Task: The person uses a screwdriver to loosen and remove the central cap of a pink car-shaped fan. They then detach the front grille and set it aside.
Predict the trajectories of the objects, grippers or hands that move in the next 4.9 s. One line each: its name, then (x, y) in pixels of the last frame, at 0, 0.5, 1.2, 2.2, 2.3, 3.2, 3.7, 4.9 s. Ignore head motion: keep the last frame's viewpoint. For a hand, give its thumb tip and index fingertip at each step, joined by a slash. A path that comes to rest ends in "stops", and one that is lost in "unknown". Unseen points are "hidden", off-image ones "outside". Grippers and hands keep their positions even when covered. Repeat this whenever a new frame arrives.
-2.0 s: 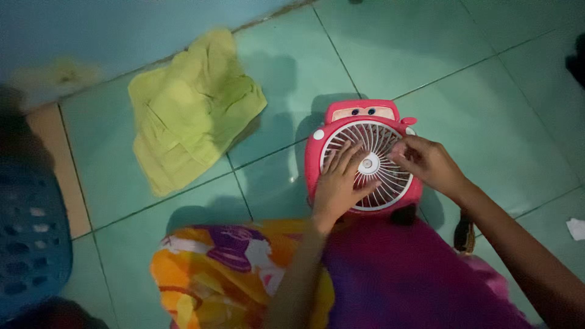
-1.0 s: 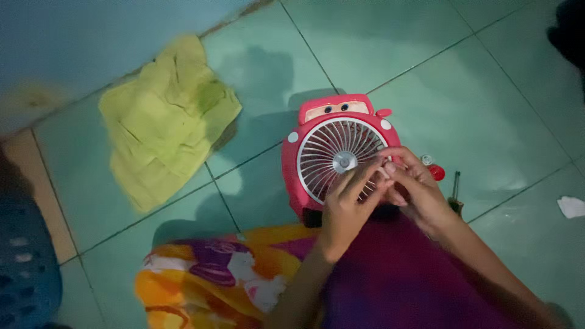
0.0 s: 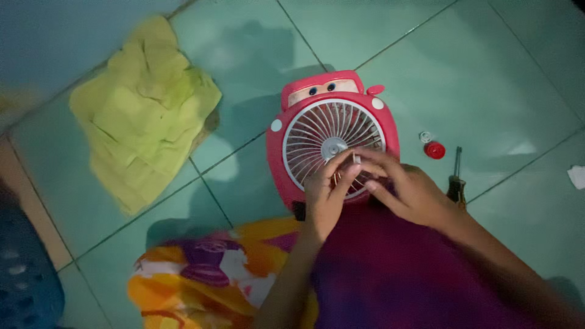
white plastic ring: (356, 159) (363, 166) (366, 180) (368, 181) (367, 182) (379, 174) (384, 186) (444, 137)
left hand: (355, 168)/(350, 148) (373, 176)/(365, 157) (381, 196)/(379, 158) (358, 184)/(366, 156) (352, 180)/(363, 154) (349, 184)/(363, 162) (372, 191)/(382, 173) (344, 167)/(348, 156)
right hand: (370, 184)/(364, 152) (399, 187)/(404, 186) (373, 185)/(365, 178) (373, 196)/(371, 167) (372, 197)/(371, 168) (380, 191)/(377, 162) (393, 182)/(379, 183) (445, 146)/(447, 141)

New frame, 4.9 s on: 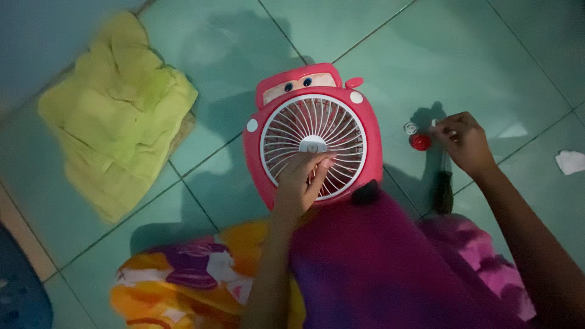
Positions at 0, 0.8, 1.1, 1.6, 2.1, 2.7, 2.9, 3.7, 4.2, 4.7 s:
white plastic ring: (434, 123) (430, 125) (427, 125) (425, 127) (420, 131) (417, 130) (418, 131) (422, 130) stops
left hand: (328, 163)/(331, 152) (326, 164)/(331, 157) (327, 163)/(331, 157) (328, 165)/(332, 156) (328, 166)/(331, 157) (328, 165)/(331, 158) (327, 165)/(330, 157) (327, 163)/(331, 157) (369, 173)/(372, 155) (406, 144)/(403, 131)
right hand: (436, 133)/(438, 127) (429, 139)/(437, 124) (425, 134)/(435, 124) (430, 128)/(437, 121) (429, 130)/(431, 128) (420, 131)/(426, 127) (420, 128)/(425, 122) (404, 139)/(411, 132) (440, 140)/(445, 122) (416, 148)/(419, 134)

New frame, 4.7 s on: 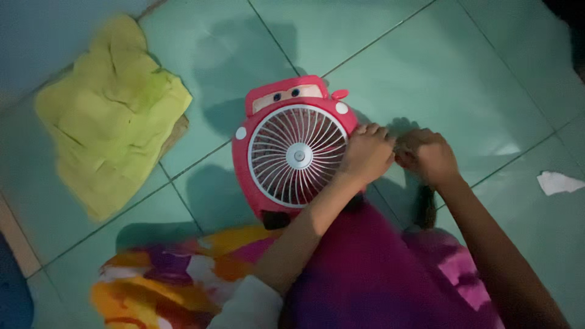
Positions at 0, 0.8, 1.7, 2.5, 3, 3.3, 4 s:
white plastic ring: (411, 139) (411, 140) (408, 143) (400, 151) (392, 158) hidden hidden
left hand: (391, 153)/(388, 139) (404, 173)/(402, 163) (407, 189)/(405, 168) (385, 194)/(385, 180) (288, 162)/(270, 133) (296, 166)/(281, 137) (299, 168)/(276, 133)
right hand: (402, 157)/(405, 143) (413, 145)/(419, 134) (413, 153)/(412, 138) (401, 143)/(396, 125) (314, 167)/(307, 147) (346, 148)/(338, 134) (353, 166)/(349, 155)

